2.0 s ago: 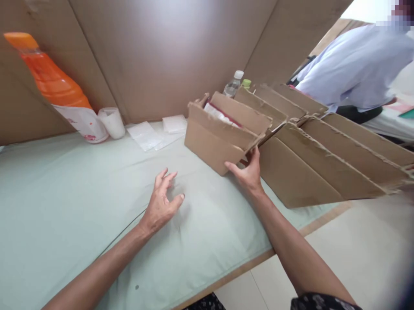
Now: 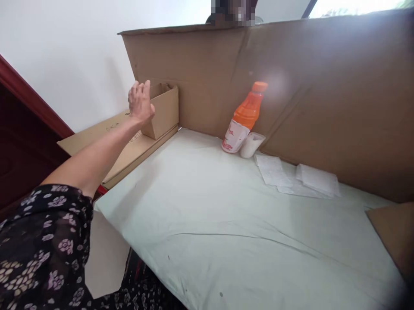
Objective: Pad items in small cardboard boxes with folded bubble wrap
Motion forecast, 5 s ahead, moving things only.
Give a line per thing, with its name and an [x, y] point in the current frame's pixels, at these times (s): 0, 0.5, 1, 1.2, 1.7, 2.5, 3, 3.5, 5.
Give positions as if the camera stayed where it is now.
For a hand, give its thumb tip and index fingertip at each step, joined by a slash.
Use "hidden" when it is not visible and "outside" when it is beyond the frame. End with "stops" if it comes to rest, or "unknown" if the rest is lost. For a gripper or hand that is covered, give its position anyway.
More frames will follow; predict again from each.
cardboard box with white carton: [158, 110] [167, 144] [193, 188] [192, 184] [234, 176] [234, 175] [235, 175] [234, 174] [211, 174]
long bubble wrap sheet: [270, 170] [270, 170] [270, 170] [270, 170] [276, 171] [286, 172] [282, 171] [287, 175] [281, 283]
left hand: [162, 106]/[157, 91] [156, 146]/[164, 129] [151, 206]/[140, 179] [173, 203]/[168, 188] [204, 195]/[196, 189] [204, 195]/[197, 186] [204, 194]/[196, 184] [205, 195]/[197, 181] [193, 193]/[186, 188]

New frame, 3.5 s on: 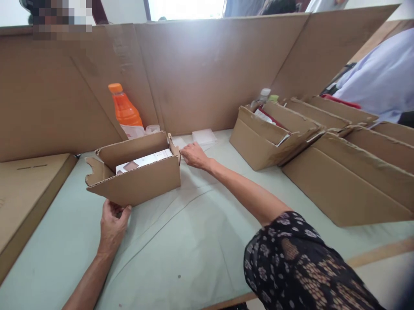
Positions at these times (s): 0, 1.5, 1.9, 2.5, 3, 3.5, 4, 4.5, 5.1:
cardboard box with white carton: [137, 171] [126, 182] [127, 182] [128, 182] [139, 170] [137, 163] [143, 148] stops
long bubble wrap sheet: [181, 145] [209, 216] [209, 213] [209, 213] [209, 213] [209, 213] [209, 213] [205, 214] [167, 215]
long bubble wrap sheet: [194, 149] [194, 149] [194, 149] [195, 149] [200, 160] [211, 162] [211, 162] [218, 167] [210, 185]
folded bubble wrap square: [204, 137] [204, 137] [202, 135] [184, 140] stops
left hand: [131, 204]/[119, 197] [121, 211]/[115, 211] unknown
right hand: [186, 156]/[185, 158] [190, 176]/[182, 172] [203, 139]/[201, 139] [204, 149]/[200, 149] [208, 175]/[204, 170] [170, 179]/[172, 175] [218, 181]/[212, 182] [233, 184]/[224, 176] [213, 210]/[211, 205]

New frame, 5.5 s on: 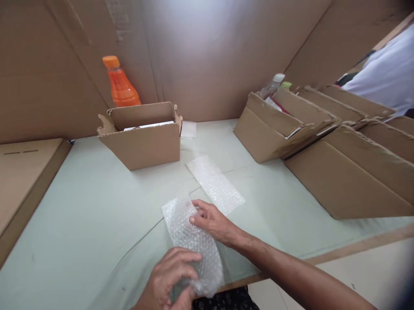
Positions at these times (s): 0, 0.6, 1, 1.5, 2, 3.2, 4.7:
long bubble wrap sheet: [193, 245] [226, 208] [194, 203] [198, 203] [200, 201] [202, 183] [193, 214]
long bubble wrap sheet: [215, 183] [215, 183] [218, 166] [213, 168] [210, 169] [216, 165] [186, 209]
left hand: [193, 283]/[197, 280] [194, 185]/[194, 175] [191, 168]/[190, 159] [186, 227]/[190, 217] [161, 237]/[191, 220] [194, 201]/[203, 186] [190, 219]/[180, 189]
right hand: [187, 220]/[184, 216] [231, 184]/[230, 176] [220, 186]/[214, 177] [208, 171]/[203, 171] [222, 226]/[207, 225] [212, 196]/[207, 200] [197, 223]/[190, 203]

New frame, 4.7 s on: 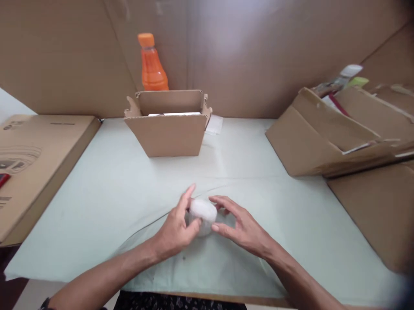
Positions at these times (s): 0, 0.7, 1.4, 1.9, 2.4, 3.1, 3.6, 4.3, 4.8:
cardboard box with white carton: [169, 125] [173, 123] [167, 126] [167, 124] [166, 127] [233, 181] outside outside outside
long bubble wrap sheet: [202, 214] [161, 81] [138, 115] [139, 117] [142, 115] [199, 165] hidden hidden hidden
long bubble wrap sheet: [202, 214] [161, 81] [138, 115] [139, 117] [142, 115] [199, 165] hidden hidden hidden
left hand: [200, 219]/[194, 185] [134, 131]/[138, 127] [137, 131]/[138, 125] [137, 135]/[130, 116] [152, 144]/[147, 133] [195, 199]/[187, 184] [305, 239]/[293, 192] [232, 228]/[233, 217] [229, 225]/[229, 213]
right hand: [208, 226]/[203, 203] [174, 76]/[164, 66] [142, 117]/[136, 123] [152, 114]/[136, 119] [195, 143]/[196, 129] [264, 230]/[308, 180] [394, 296]/outside [387, 254]/outside outside

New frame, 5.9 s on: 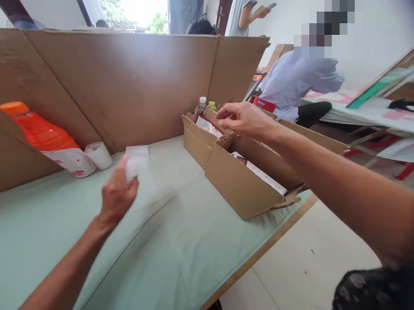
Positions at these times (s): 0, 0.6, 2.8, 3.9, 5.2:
long bubble wrap sheet: [135, 165] [113, 157] hidden hidden hidden
long bubble wrap sheet: [135, 165] [113, 157] hidden hidden hidden
left hand: [137, 174]/[127, 151] [149, 178]/[147, 160] [158, 174]/[160, 166] [132, 159]/[125, 151] [128, 152]/[116, 148]
right hand: [216, 129]/[210, 127] [205, 133]/[210, 135] [276, 151]/[276, 151] [238, 133]/[237, 133] [251, 125]/[253, 127]

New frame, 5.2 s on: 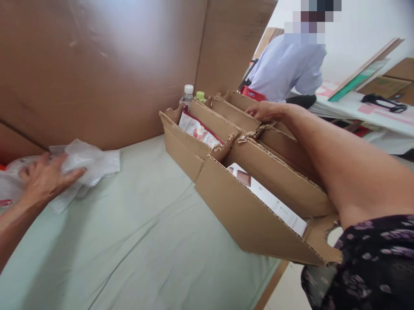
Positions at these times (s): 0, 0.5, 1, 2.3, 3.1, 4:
bubble wrap roll: hidden hidden hidden [101, 226] outside [11, 197]
bubble wrap roll: hidden hidden hidden hidden [85, 163] [49, 199]
left hand: [81, 163]/[66, 156] [71, 167]/[43, 145] [50, 199]/[30, 175] [96, 255]/[102, 235] outside [21, 222]/[16, 210]
right hand: [247, 119]/[248, 121] [265, 96]/[256, 100] unknown

